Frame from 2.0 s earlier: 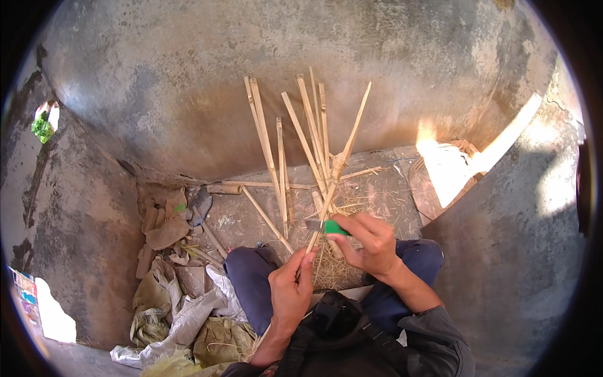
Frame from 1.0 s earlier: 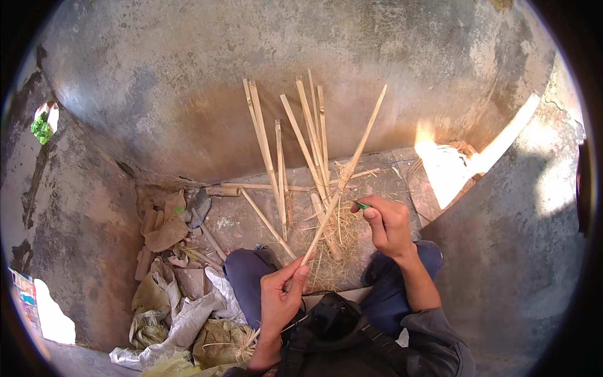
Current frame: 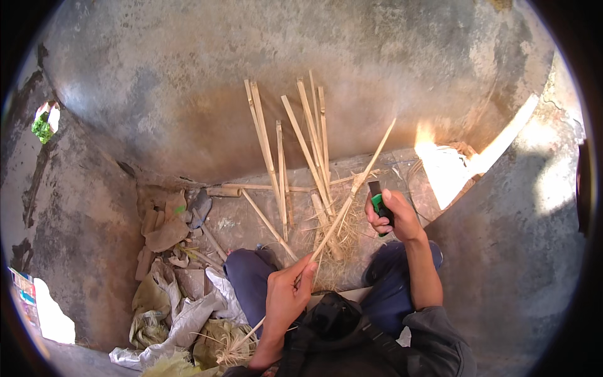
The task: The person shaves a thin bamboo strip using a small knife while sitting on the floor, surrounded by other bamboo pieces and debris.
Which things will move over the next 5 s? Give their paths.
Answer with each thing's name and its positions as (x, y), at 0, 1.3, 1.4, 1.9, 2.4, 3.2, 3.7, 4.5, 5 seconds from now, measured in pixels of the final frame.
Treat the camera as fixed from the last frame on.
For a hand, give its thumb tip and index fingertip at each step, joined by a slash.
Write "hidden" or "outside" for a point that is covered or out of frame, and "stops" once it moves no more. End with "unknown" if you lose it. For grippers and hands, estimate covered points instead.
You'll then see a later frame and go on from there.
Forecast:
long bamboo strip with pointed tip: (318, 251) (300, 239) (299, 239) (319, 244) (310, 243) (318, 247) (323, 249) (321, 251) (305, 240)
green and black utility knife: (379, 205) (406, 185) (415, 181) (374, 208) (403, 191) (342, 235) (363, 219) (368, 206) (410, 207)
left hand: (313, 266)/(311, 254) (289, 259)/(303, 261) (285, 259)/(301, 265) (306, 259)/(314, 271) (301, 259)/(309, 257) (314, 266)/(315, 257) (315, 268)/(322, 267) (313, 271)/(323, 274) (299, 262)/(306, 263)
right hand: (382, 190)/(367, 217) (385, 181)/(374, 173) (401, 167)/(395, 154) (347, 219)/(343, 196) (389, 187)/(374, 181) (329, 245)/(339, 225) (347, 225)/(355, 213) (356, 208)/(363, 200) (422, 196)/(393, 213)

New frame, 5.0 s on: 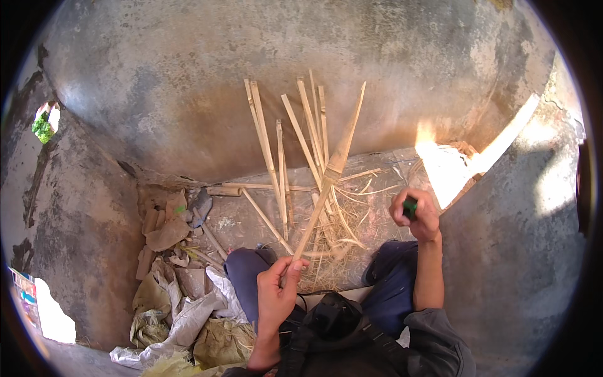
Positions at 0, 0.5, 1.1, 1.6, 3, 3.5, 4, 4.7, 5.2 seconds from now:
long bamboo strip with pointed tip: (304, 240) (319, 247) (318, 245) (309, 247) (307, 231) (296, 222) (301, 216) (325, 175) (300, 196)
green and black utility knife: (410, 207) (375, 204) (371, 204) (361, 208) (363, 229) (365, 245) (389, 194) (419, 171) (368, 232)
left hand: (298, 262)/(306, 263) (306, 270)/(313, 266) (308, 273)/(305, 255) (302, 272)/(298, 252) (322, 226)/(307, 214) (315, 206)/(302, 217) (302, 165)/(322, 196) (294, 260)/(285, 247) (278, 190)/(280, 175)
right hand: (422, 196)/(393, 213) (377, 202)/(366, 206) (371, 205)/(364, 205) (365, 201)/(355, 214) (339, 226)/(329, 215) (344, 252)/(327, 246) (366, 191)/(359, 163) (437, 145)/(423, 132) (374, 229)/(361, 230)

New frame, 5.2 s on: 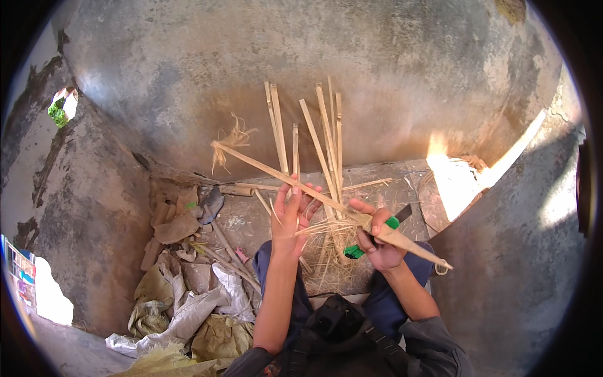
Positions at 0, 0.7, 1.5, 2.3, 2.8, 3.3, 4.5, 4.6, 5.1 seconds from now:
long bamboo strip with pointed tip: (316, 195) (223, 127) (359, 182) (359, 180) (345, 234) (331, 198) (341, 206) (341, 205) (333, 219)
green and black utility knife: (379, 234) (413, 207) (343, 232) (347, 232) (412, 169) (391, 194) (363, 208) (362, 208) (374, 189)
left hand: (295, 188)/(297, 175) (239, 153)/(237, 130) (318, 243)/(313, 231) (318, 254)/(315, 246) (309, 286)/(308, 279) (301, 268)/(296, 262) (314, 268)/(308, 260) (313, 268)/(308, 261) (305, 283)/(300, 276)
right hand: (384, 230)/(372, 231) (409, 197)/(397, 190) (334, 241)/(339, 223) (339, 238)/(345, 225) (403, 164)/(410, 161) (380, 195)/(384, 188) (352, 210)/(361, 202) (352, 211)/(360, 202) (364, 190)/(371, 182)

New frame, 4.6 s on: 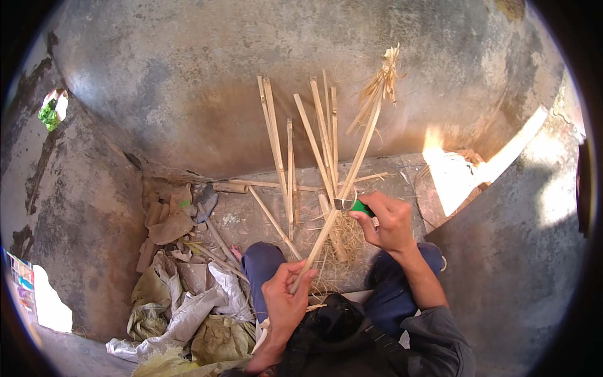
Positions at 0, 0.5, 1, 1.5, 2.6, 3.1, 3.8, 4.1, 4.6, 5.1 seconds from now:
long bamboo strip with pointed tip: (339, 205) (331, 219) (325, 217) (349, 184) (341, 179) (341, 176) (334, 183) (342, 178) (342, 195) (351, 240)
green and black utility knife: (362, 207) (373, 188) (402, 166) (333, 245) (329, 252) (333, 246) (341, 246) (329, 253) (350, 222) (418, 155)
left hand: (312, 270)/(306, 262) (303, 285)/(298, 278) (294, 289)/(289, 283) (311, 262)/(303, 254) (313, 262)/(306, 252) (313, 263)/(307, 257) (312, 268)/(313, 262) (313, 266)/(310, 266) (314, 271)/(313, 267) (307, 301)/(307, 298)
right hand: (351, 211)/(360, 202) (363, 189)/(371, 180) (398, 166)/(399, 166) (323, 253)/(333, 239) (319, 260)/(328, 247) (325, 251)/(335, 239) (329, 253)/(338, 238) (319, 263)/(328, 248) (342, 225)/(350, 215) (408, 153)/(410, 152)

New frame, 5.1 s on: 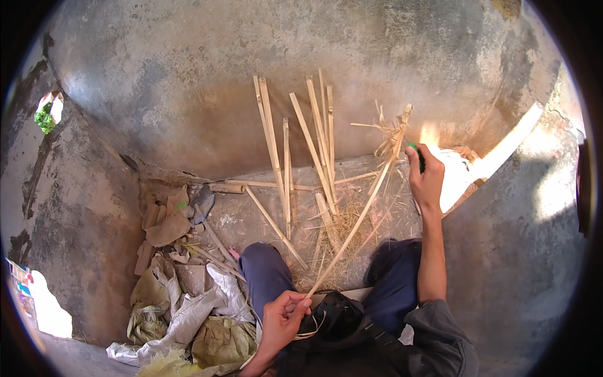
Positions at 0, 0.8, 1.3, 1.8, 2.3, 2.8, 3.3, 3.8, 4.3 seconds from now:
long bamboo strip with pointed tip: (351, 238) (330, 196) (338, 179) (336, 176) (338, 177) (340, 203) (339, 219) (349, 245) (343, 192)
green and black utility knife: (416, 152) (360, 217) (328, 247) (328, 249) (333, 242) (362, 205) (378, 179) (427, 148) (350, 231)
left hand: (308, 300)/(309, 296) (295, 266)/(306, 267) (312, 262)/(305, 257) (314, 260)/(305, 257) (314, 262)/(308, 257) (314, 278)/(311, 273) (309, 292)/(307, 287) (307, 310)/(304, 306) (315, 267)/(305, 261)
right hand: (406, 151)/(408, 149) (349, 222)/(356, 211) (319, 255)/(328, 241) (319, 258)/(328, 244) (322, 251)/(333, 238) (352, 207)/(361, 197) (368, 180)/(374, 174) (418, 141)/(418, 144) (339, 236)/(348, 223)

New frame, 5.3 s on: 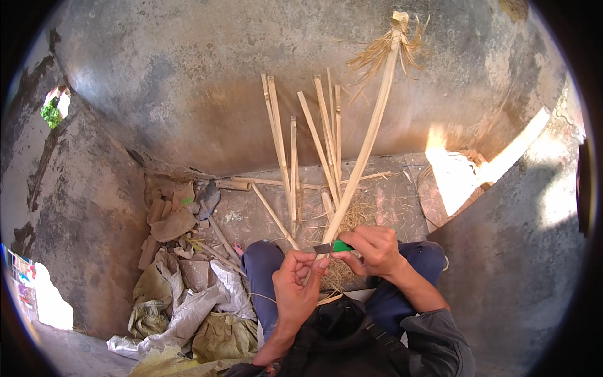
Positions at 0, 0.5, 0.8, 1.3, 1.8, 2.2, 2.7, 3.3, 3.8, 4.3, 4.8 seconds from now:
long bamboo strip with pointed tip: (355, 181) (355, 193) (348, 202) (346, 207) (348, 214) (365, 236) (340, 204) (357, 197) (358, 191) (352, 200) (358, 232)
green and black utility knife: (342, 246) (358, 228) (362, 220) (365, 215) (375, 201) (436, 143) (373, 210) (363, 226) (352, 240) (361, 225) (423, 143)
left hand: (324, 260)/(315, 258) (320, 271)/(313, 269) (317, 277)/(311, 275) (315, 283)/(308, 280) (314, 289)/(307, 286) (317, 306)/(311, 304) (312, 278)/(307, 275) (319, 276)/(322, 270) (321, 275)/(324, 269) (318, 280)/(321, 275) (316, 302)/(321, 300)
right hand: (332, 255)/(342, 240) (345, 237)/(355, 224) (350, 227)/(360, 214) (354, 220)/(364, 207) (362, 208)/(373, 196) (420, 146)/(422, 144) (362, 217)/(369, 206) (350, 236)/(360, 222) (342, 248)/(352, 234) (351, 233)/(361, 219) (410, 146)/(414, 142)

